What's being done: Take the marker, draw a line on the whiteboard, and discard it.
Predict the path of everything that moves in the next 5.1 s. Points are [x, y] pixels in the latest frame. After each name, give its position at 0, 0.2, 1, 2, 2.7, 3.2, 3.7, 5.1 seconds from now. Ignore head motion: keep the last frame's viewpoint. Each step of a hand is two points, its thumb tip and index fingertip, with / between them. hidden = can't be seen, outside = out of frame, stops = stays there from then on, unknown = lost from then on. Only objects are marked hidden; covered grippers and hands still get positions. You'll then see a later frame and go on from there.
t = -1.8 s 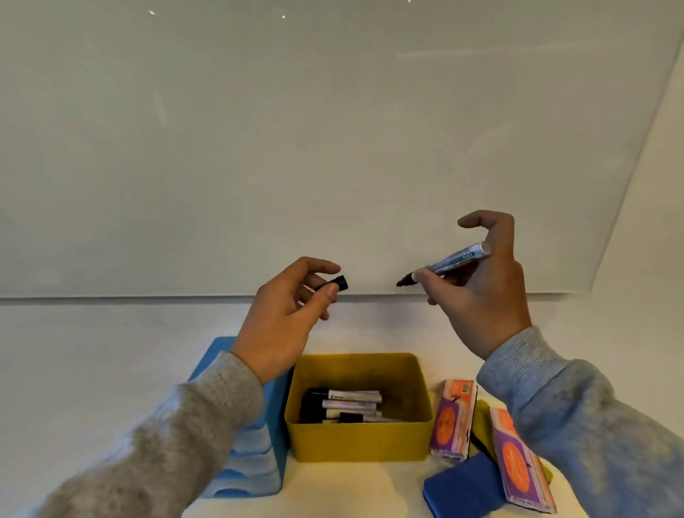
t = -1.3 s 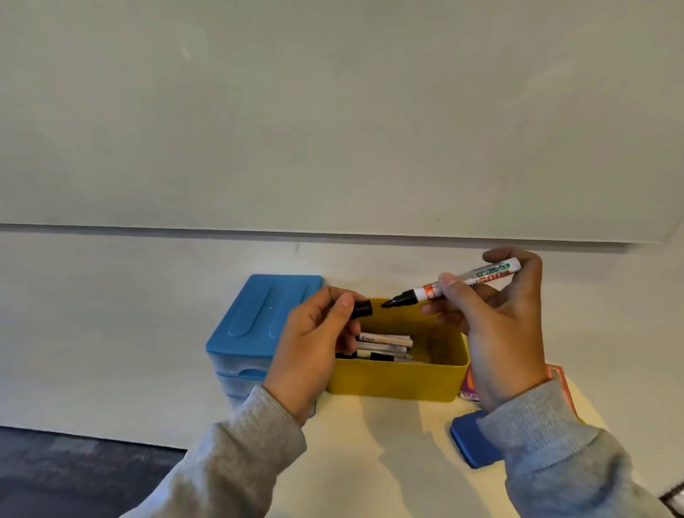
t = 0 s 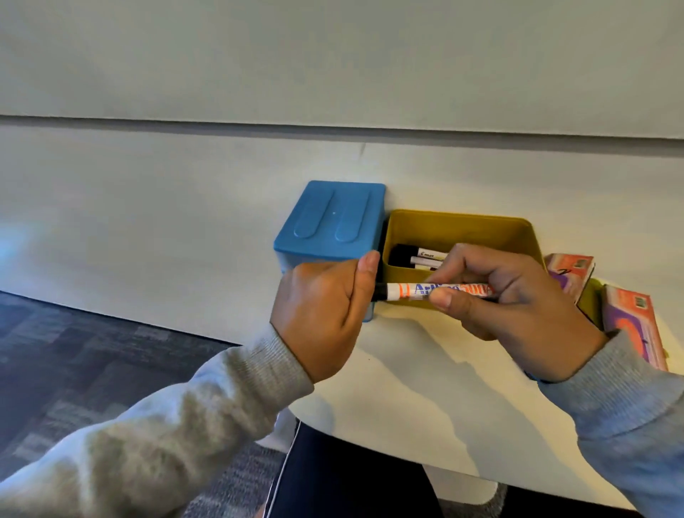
Artline whiteboard marker: [424, 292] [430, 308] [340, 285] [260, 368] hidden hidden hidden hidden
black Artline marker cap: [378, 292] [388, 307] [306, 269] [267, 357] hidden hidden hidden hidden
Pilot whiteboard marker: [467, 275] [467, 275] [467, 275] [467, 275] [467, 275] [467, 275] [467, 275] [535, 196]
black Pilot marker cap: [442, 273] [442, 273] [442, 273] [442, 273] [442, 273] [442, 273] [442, 273] [480, 220]
left hand: [370, 248]/[361, 299] [381, 266]/[377, 308] [338, 288]/[352, 283] [260, 377]/[258, 369] [268, 366]/[267, 363] [318, 327]/[291, 330] [410, 205]/[419, 205] [508, 222]/[475, 234]
right hand: [432, 298]/[427, 300] [441, 306]/[438, 315] [374, 294]/[359, 299] [297, 373]/[290, 351] [295, 370]/[287, 351] [385, 313]/[403, 324] [460, 266]/[456, 264] [521, 178]/[513, 202]

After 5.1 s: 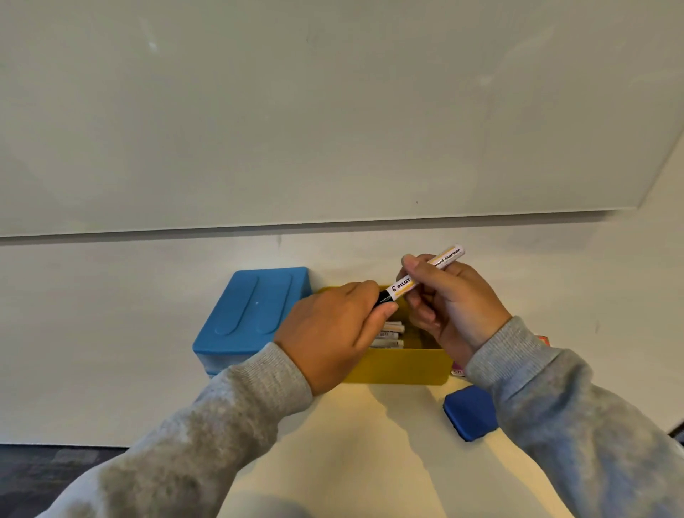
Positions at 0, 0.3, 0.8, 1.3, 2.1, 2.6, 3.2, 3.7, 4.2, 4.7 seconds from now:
Pilot whiteboard marker: [415, 278] [429, 271] [413, 304] [387, 308] [433, 284] [437, 245] [434, 144] outside [419, 6] outside
black Pilot marker cap: [382, 298] [394, 291] [371, 317] [358, 309] [317, 259] [325, 234] [315, 91] [334, 80] [336, 86] [336, 88]
left hand: [395, 304]/[374, 315] [413, 290]/[393, 321] [383, 328]/[371, 327] [366, 322]/[346, 316] [335, 263]/[309, 280] [343, 234]/[318, 252] [333, 75]/[334, 82] [346, 73]/[326, 0] [342, 82]/[318, 11] [341, 85]/[319, 14]
right hand: [403, 262]/[401, 282] [420, 252]/[415, 276] [408, 302]/[394, 304] [377, 314]/[384, 319] [424, 290]/[425, 278] [421, 238]/[435, 244] [398, 140]/[415, 143] outside outside outside

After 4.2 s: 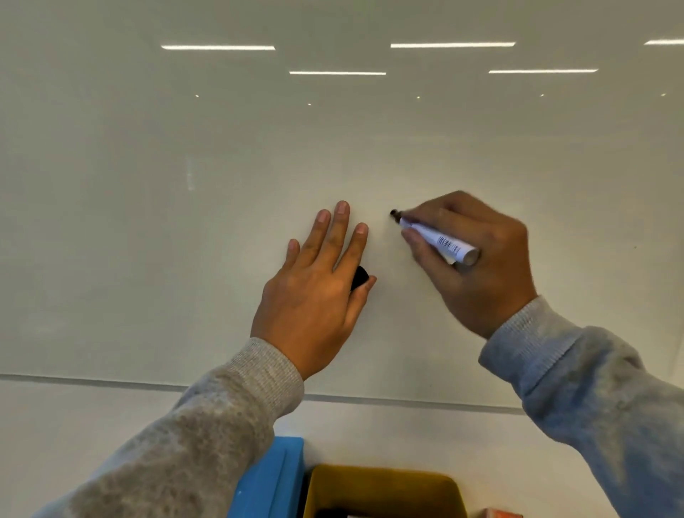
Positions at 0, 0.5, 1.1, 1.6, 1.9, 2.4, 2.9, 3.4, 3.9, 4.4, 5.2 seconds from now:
Pilot whiteboard marker: [436, 238] [465, 230] [479, 258] [498, 264] [496, 281] [473, 321] [515, 331] [510, 349] [532, 353] [514, 397] [516, 436]
black Pilot marker cap: [359, 278] [359, 279] [358, 282] [358, 284] [358, 286] [359, 287] [357, 289] [359, 290] [359, 294] [359, 294] [335, 351]
left hand: [366, 279]/[351, 225] [364, 280]/[351, 227] [365, 284]/[353, 230] [367, 285]/[352, 231] [366, 287]/[353, 233] [367, 286]/[352, 232] [365, 289]/[352, 235] [368, 290]/[353, 236] [365, 293]/[353, 239] [366, 295]/[353, 239] [351, 357]/[354, 297]
right hand: [408, 227]/[409, 210] [439, 216]/[441, 199] [453, 243]/[453, 228] [472, 251]/[474, 234] [468, 270]/[467, 252] [451, 306]/[450, 288] [488, 315]/[486, 300] [483, 336]/[482, 317] [500, 337]/[503, 321] [488, 380]/[486, 363] [486, 433]/[535, 397]

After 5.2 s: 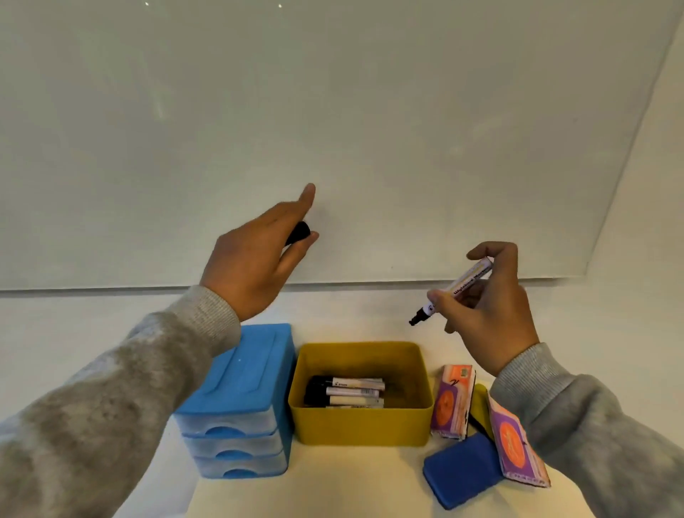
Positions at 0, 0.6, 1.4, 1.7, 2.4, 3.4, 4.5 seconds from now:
Pilot whiteboard marker: [454, 289] [413, 372] [401, 375] [387, 380] [350, 411] [327, 396] outside
black Pilot marker cap: [298, 232] [301, 376] [340, 381] [330, 377] [311, 405] [287, 372] outside
left hand: [312, 235]/[312, 184] [297, 361]/[314, 389] [327, 368]/[338, 378] [334, 374]/[334, 370] [306, 360]/[319, 401] [310, 364]/[311, 368] outside
right hand: [431, 291]/[471, 257] [412, 359]/[421, 339] [411, 371]/[415, 359] [405, 384]/[397, 367] [345, 415]/[341, 402] [343, 401]/[335, 409] [271, 509]/[274, 483]

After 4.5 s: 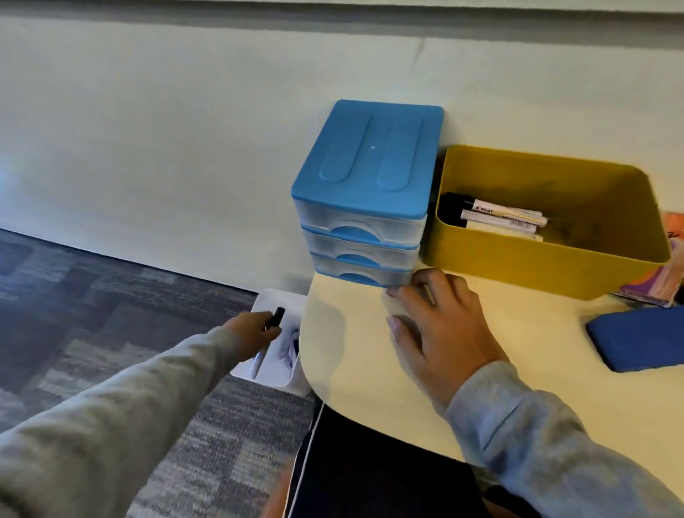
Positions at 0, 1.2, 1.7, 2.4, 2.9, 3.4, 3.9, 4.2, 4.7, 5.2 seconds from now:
Pilot whiteboard marker: [498, 210] [498, 210] [498, 210] [498, 210] [525, 189] [646, 99] outside outside outside outside
black Pilot marker cap: [461, 202] [461, 202] [461, 202] [461, 202] [481, 176] [558, 110] [630, 98] [675, 105] [652, 55] [584, 21]
left hand: [276, 329]/[267, 334] [303, 332]/[287, 330] [410, 282]/[391, 290] [493, 177]/[498, 173] [507, 168]/[525, 149] [582, 122]/[555, 129] [673, 107]/[628, 115] outside/[649, 124] outside/[603, 108] [627, 31]/[581, 52]
right hand: [395, 322]/[395, 298] [401, 323]/[394, 301] [528, 265]/[510, 261] [525, 222]/[518, 214] [540, 196]/[547, 199] outside/[674, 112] outside/[663, 122] outside outside outside

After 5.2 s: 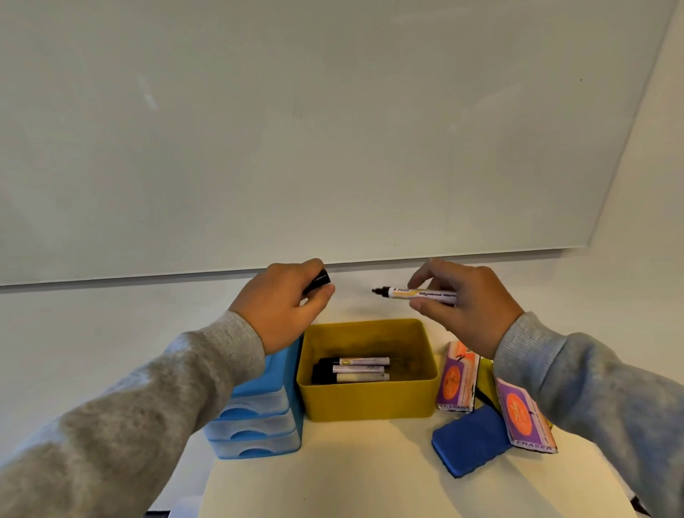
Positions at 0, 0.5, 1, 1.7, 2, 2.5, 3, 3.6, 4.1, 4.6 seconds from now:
Pilot whiteboard marker: [419, 294] [411, 259] [430, 42] outside outside outside [394, 69] [399, 77] [425, 68] [409, 112]
black Pilot marker cap: [317, 281] [322, 238] [311, 73] [314, 100] [315, 101] [314, 104] [313, 108] [313, 113] [309, 112] [321, 138]
left hand: [332, 285]/[310, 299] [338, 230]/[330, 253] [320, 63]/[304, 8] [315, 96]/[291, 33] [315, 96]/[291, 32] [315, 100]/[291, 37] [315, 104]/[291, 39] [316, 109]/[292, 43] [314, 108]/[293, 43] [329, 131]/[314, 92]
right hand: [410, 298]/[408, 285] [397, 245]/[399, 255] [400, 50]/[405, 55] outside outside outside [369, 63]/[363, 57] [372, 70]/[369, 67] [398, 61]/[395, 54] [384, 108]/[379, 102]

